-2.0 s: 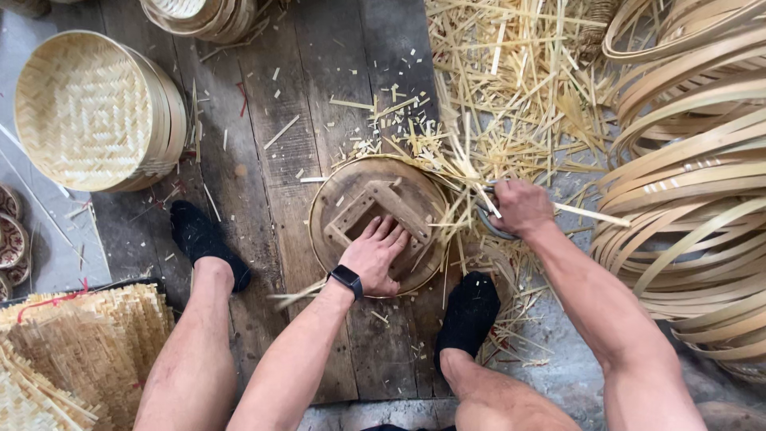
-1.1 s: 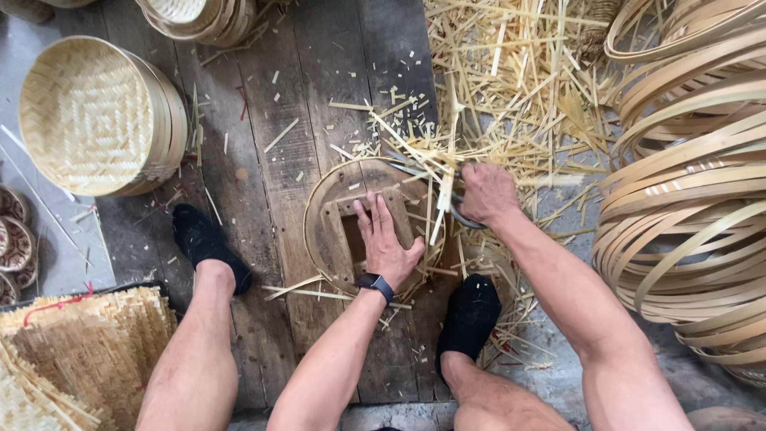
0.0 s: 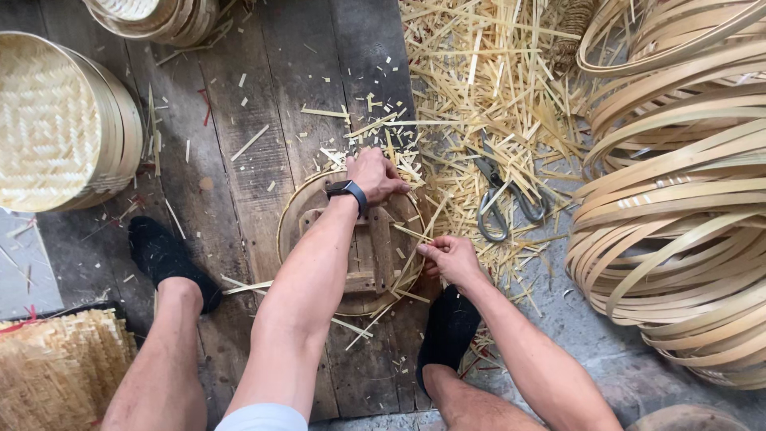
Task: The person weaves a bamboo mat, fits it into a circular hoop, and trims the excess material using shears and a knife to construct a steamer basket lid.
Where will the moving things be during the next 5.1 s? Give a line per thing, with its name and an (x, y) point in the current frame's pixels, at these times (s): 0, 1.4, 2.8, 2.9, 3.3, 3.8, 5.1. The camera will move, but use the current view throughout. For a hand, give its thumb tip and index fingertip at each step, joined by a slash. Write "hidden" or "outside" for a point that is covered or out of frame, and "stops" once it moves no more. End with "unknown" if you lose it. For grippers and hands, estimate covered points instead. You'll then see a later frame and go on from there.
round wooden mold with square base: (354, 242) (347, 261) (345, 280) (322, 293) (404, 336) (417, 264) (305, 292)
round woven bamboo lid: (352, 242) (358, 249) (344, 263) (312, 248) (296, 269) (323, 227) (394, 219)
left hand: (409, 190)/(394, 183) (298, 273)/(298, 276) (301, 272)/(293, 262) (296, 306)/(286, 259) (247, 295)/(245, 240) (224, 187)/(234, 186) (318, 205)/(292, 183)
right hand: (421, 247)/(424, 252) (423, 281)/(425, 278) (328, 263)/(341, 241) (339, 263)/(338, 241) (467, 278)/(432, 259) (439, 262)/(409, 252) (440, 305)/(431, 305)

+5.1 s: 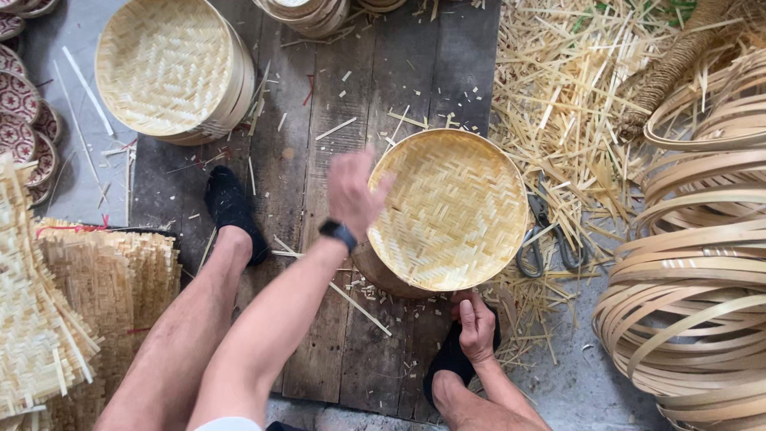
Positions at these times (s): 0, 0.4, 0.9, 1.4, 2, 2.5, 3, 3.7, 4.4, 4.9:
round woven bamboo lid: (446, 210) (444, 206) (445, 202) (157, 39) (152, 57) (165, 68) stops
square woven bamboo mat: (26, 299) (26, 299) (26, 299) (26, 299) (26, 299) (26, 299) (18, 302) (19, 324) (39, 325) (409, 239)
left hand: (390, 177)/(375, 152) (356, 124)/(350, 123) (397, 280)/(422, 262) (197, 124)/(207, 102) (191, 123)/(194, 107) (170, 235)/(173, 204) (98, 278)/(53, 279) (122, 333)/(61, 332) outside (382, 312)/(392, 291)
right hand: (466, 301)/(455, 301) (457, 298)/(451, 297) (452, 297)/(451, 294) (455, 294)/(456, 295) (455, 290)/(456, 288) (460, 271)/(462, 270) (463, 262)/(464, 266) (470, 261)/(470, 264) (471, 270)/(473, 268) (521, 258)/(497, 254)

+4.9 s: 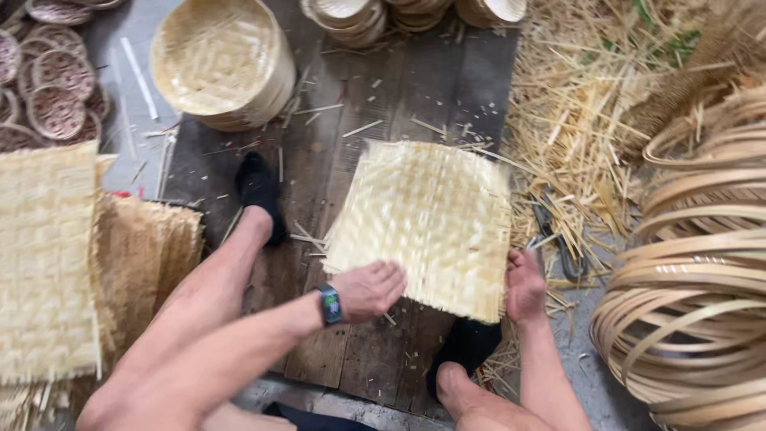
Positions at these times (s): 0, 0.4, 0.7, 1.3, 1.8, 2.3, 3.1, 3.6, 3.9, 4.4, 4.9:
square woven bamboo mat: (421, 227) (431, 221) (435, 219) (462, 223) (427, 212) (424, 200) (421, 204) (422, 207) (422, 209) (420, 207) (435, 211)
thin bamboo hoop: (720, 120) (720, 120) (720, 120) (720, 120) (720, 120) (720, 120) (720, 120) outside outside outside outside
left hand: (393, 288)/(405, 269) (371, 217)/(357, 213) (377, 217)/(360, 217) (430, 260)/(428, 256) (366, 212)/(349, 199) (429, 256)/(419, 202) (429, 260)/(419, 214) (430, 260)/(420, 216) (430, 258)/(421, 215) (429, 260)/(418, 217) (455, 248)/(433, 201)
right hand: (523, 254)/(500, 251) (493, 256)/(497, 250) (453, 249)/(475, 221) (420, 255)/(430, 223) (416, 252)/(425, 217) (609, 251)/(617, 239) (731, 189)/(758, 167) outside (758, 240)/outside (759, 359)/outside outside

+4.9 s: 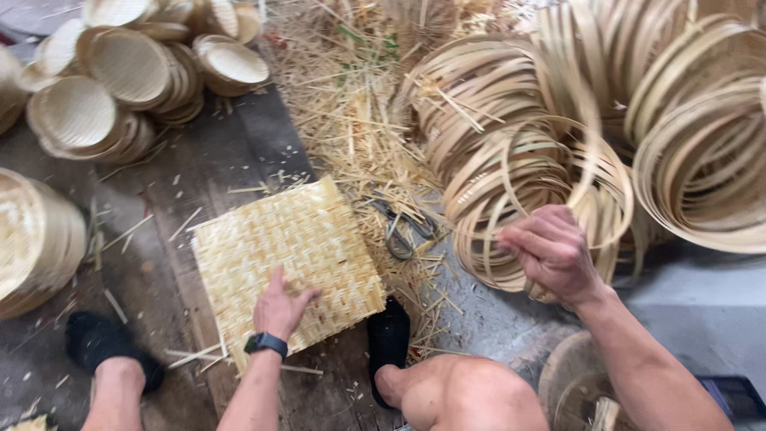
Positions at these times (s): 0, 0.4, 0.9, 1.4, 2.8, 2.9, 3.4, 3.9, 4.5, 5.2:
thin bamboo hoop: (551, 138) (350, 231) (320, 214) (337, 267) (274, 227) (267, 235) (300, 272) (297, 270) (302, 272) (303, 274)
left hand: (317, 288)/(277, 263) (189, 248)/(223, 247) (283, 293)/(265, 279) (201, 282)/(226, 292) (147, 295)/(163, 303) (144, 297)/(154, 308) (211, 304)/(204, 305) (222, 306)/(210, 305) (229, 307)/(221, 308) (233, 311)/(227, 313)
right hand: (504, 243)/(507, 236) (403, 169)/(390, 185) (345, 147)/(335, 165) (260, 234)/(285, 196) (337, 212)/(328, 193) (334, 218)/(324, 199) (342, 244)/(344, 234) (342, 247)/(344, 238) (347, 246)/(351, 238) (352, 248)/(355, 241)

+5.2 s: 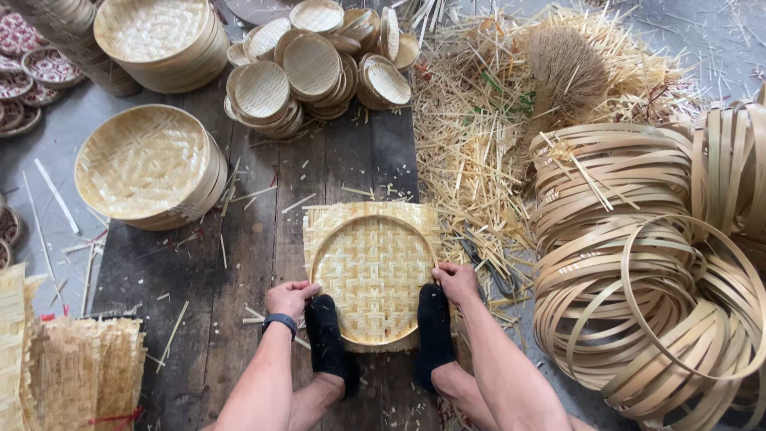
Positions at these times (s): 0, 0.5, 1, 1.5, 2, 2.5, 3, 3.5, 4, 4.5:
square woven bamboo mat: (373, 274) (374, 260) (376, 271) (374, 271) (374, 281) (370, 287) (371, 286) (372, 285) (370, 292) (368, 273)
left hand: (316, 287)/(309, 286) (372, 220)/(365, 201) (373, 216)/(375, 211) (374, 209)/(366, 221) (375, 214)/(366, 228) (372, 217)/(359, 233) (338, 230)/(331, 242) (332, 231)/(324, 243) (317, 247)/(319, 265) (288, 287)/(281, 290)
right hand: (435, 272)/(439, 267) (345, 341)/(347, 290) (367, 269)/(369, 250) (377, 209)/(376, 209) (394, 205)/(396, 212) (415, 225)/(415, 250) (416, 225)/(411, 253) (417, 229)/(415, 250) (417, 243)/(419, 254) (488, 257)/(504, 262)

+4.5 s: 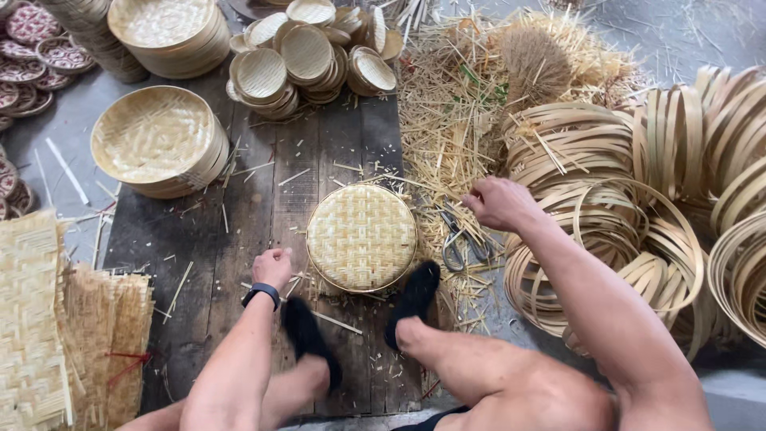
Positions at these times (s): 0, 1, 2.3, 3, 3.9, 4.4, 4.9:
metal shears: (458, 238) (458, 238) (455, 231) (437, 262) (422, 246) (429, 246) (421, 241)
round wooden mold with square base: hidden (364, 228) (358, 249) (354, 222) (356, 224) (356, 229) (356, 235)
thin bamboo hoop: (361, 238) (364, 230) (357, 252) (353, 224) (355, 227) (354, 231) (355, 237)
left hand: (288, 250)/(282, 254) (282, 207)/(306, 217) (347, 247)/(334, 224) (382, 239)/(374, 203) (372, 257)/(384, 224) (389, 234)/(355, 222) (384, 262)/(368, 229)
right hand: (463, 200)/(478, 206) (430, 205)/(412, 211) (445, 234)/(453, 232) (429, 261)/(445, 262) (428, 245)/(437, 247) (432, 247)/(444, 246) (430, 241)/(437, 242)

